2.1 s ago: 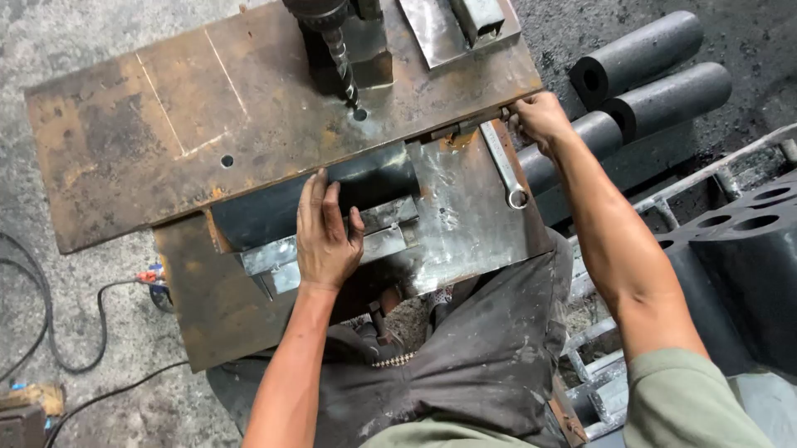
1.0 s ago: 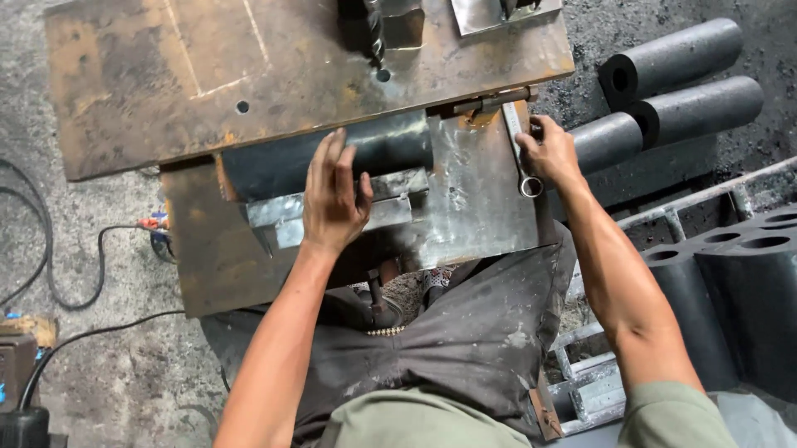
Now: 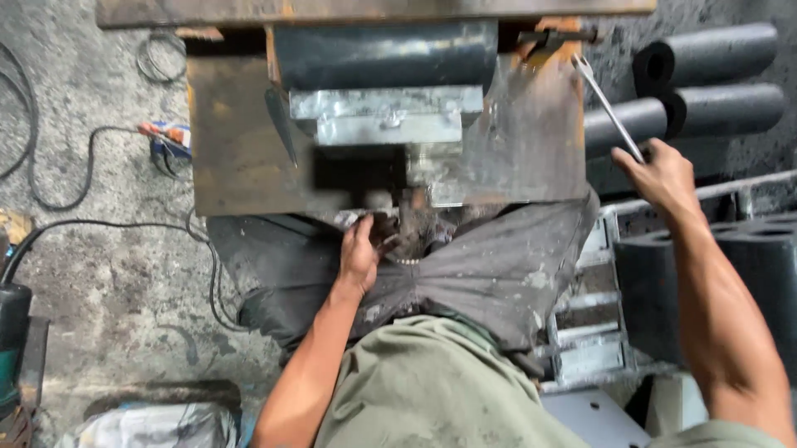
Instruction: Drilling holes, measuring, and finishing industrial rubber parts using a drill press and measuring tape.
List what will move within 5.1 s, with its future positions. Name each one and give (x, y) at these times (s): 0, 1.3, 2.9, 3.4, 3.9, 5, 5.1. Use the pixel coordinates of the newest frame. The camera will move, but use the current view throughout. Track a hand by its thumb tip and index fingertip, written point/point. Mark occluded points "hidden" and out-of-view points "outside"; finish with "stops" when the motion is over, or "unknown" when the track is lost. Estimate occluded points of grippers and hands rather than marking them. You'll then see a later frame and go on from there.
silver combination wrench: (613, 115) (475, 236) hidden hidden hidden (492, 236) (492, 238)
threaded clamp bolt: (405, 212) (386, 215) hidden hidden (385, 235) (395, 204) (395, 203)
left hand: (366, 219)/(379, 218) (375, 214)/(401, 227) unknown
right hand: (615, 155)/(642, 164) (486, 252)/(493, 234) unknown

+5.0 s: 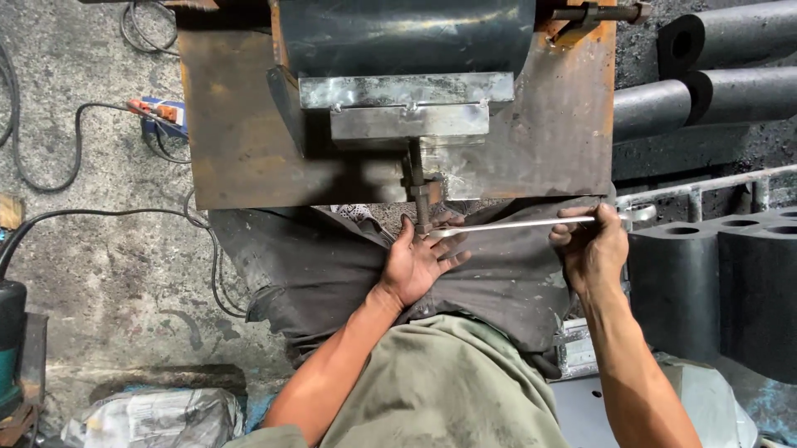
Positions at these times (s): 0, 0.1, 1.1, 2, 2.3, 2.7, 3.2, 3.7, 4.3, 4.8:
silver combination wrench: (538, 223) (538, 224) (515, 230) hidden hidden (556, 233) (545, 232) (533, 237) (513, 257) (449, 263)
threaded clamp bolt: (418, 187) (418, 185) (414, 203) (404, 219) (412, 215) (426, 208) (424, 203) (426, 208) (405, 218) (417, 226)
left hand: (405, 215)/(448, 216) (405, 215)/(448, 215) (395, 225)/(411, 217) (390, 219)/(419, 227) (392, 231)/(422, 234) (412, 224)/(452, 226) (411, 227)/(451, 228) (409, 228)/(430, 226) (369, 230)/(391, 226) unknown
right hand: (605, 205)/(579, 213) (604, 208)/(579, 216) (575, 219)/(573, 220) unknown

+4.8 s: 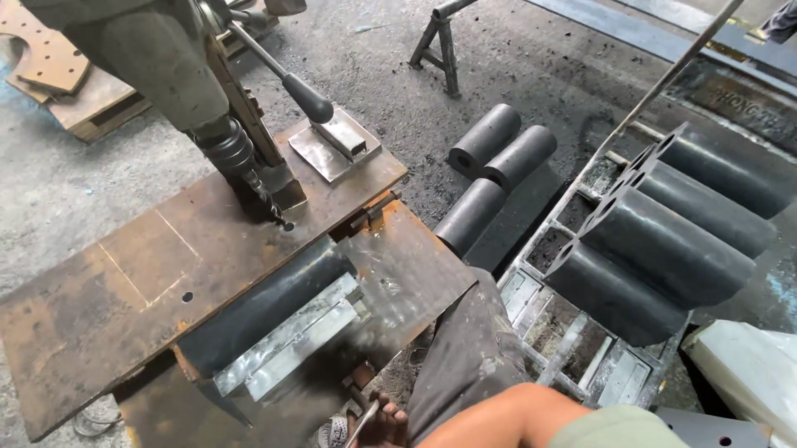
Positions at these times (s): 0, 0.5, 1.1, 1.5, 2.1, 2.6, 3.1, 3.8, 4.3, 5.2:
silver combination wrench: (379, 413) outside (460, 374) (469, 336) (426, 350) (326, 446) (447, 309) (445, 199) (380, 119) (366, 163)
threaded clamp bolt: (356, 399) (362, 399) (364, 407) (339, 377) (336, 384) (351, 370) (347, 420) (350, 415) (341, 407) (332, 410)

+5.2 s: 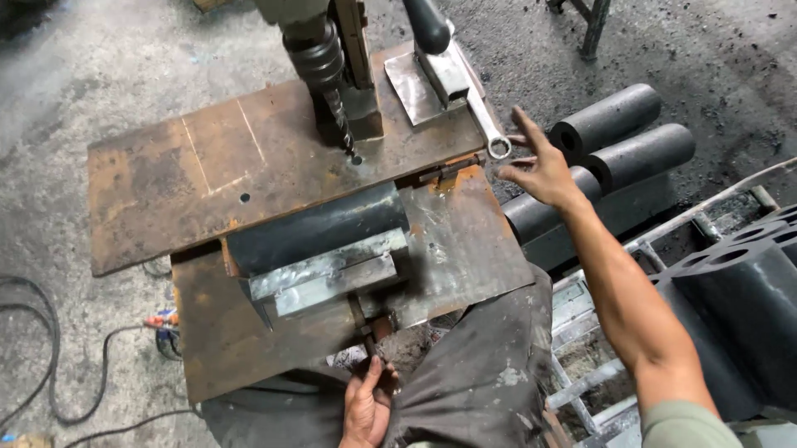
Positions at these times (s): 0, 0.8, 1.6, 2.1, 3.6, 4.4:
welded steel clamp block: (331, 274) (337, 263) (229, 224) (126, 190) (171, 185) (171, 185)
black drilled rubber fender: (316, 228) (316, 228) (316, 228) (316, 228) (449, 216) (545, 186)
threaded clamp bolt: (366, 333) (385, 309) stops
left hand: (373, 360)/(381, 358) (324, 324)/(321, 320) (156, 259)/(179, 255) (47, 233)/(79, 256) (372, 254)/(342, 237) (593, 211)/(539, 204)
right hand: (496, 181)/(513, 111) (407, 228)/(416, 238) (315, 167)/(327, 172) (197, 143)/(216, 144) (517, 230)/(523, 221) (621, 213)/(591, 220)

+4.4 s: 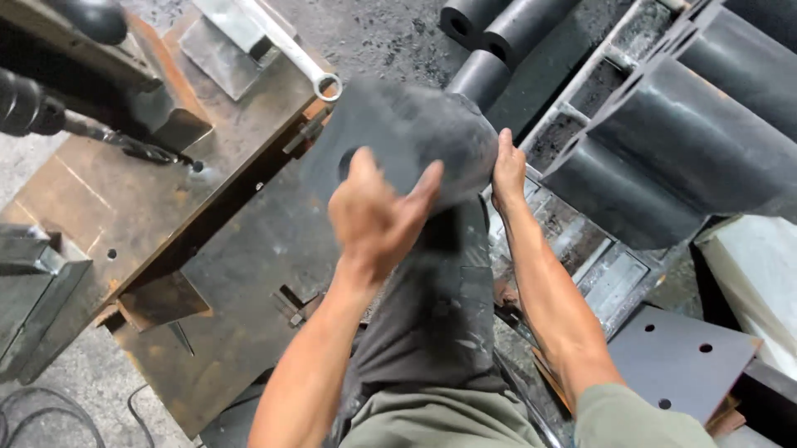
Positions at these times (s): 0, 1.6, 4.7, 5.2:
black drilled rubber fender: (405, 147) (385, 216) hidden hidden
measuring tape strip: hidden hidden (319, 402) outside
threaded clamp bolt: (296, 306) (291, 302) (315, 341) (315, 341)
left hand: (429, 179)/(378, 187) (355, 334)/(331, 315) (338, 417)/(335, 421) outside
right hand: (507, 136)/(486, 151) (299, 362)/(261, 329) unknown

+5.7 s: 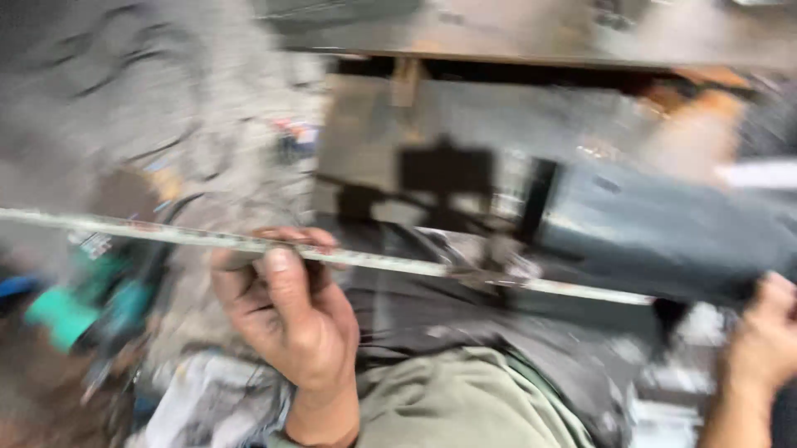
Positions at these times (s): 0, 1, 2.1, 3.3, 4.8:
measuring tape strip: (311, 254) (729, 240) (696, 236) (702, 232) (710, 241)
left hand: (291, 257)/(283, 253) (571, 189)/(568, 201) (572, 180)/(576, 201) (575, 182)/(575, 202) (557, 190)/(559, 204)

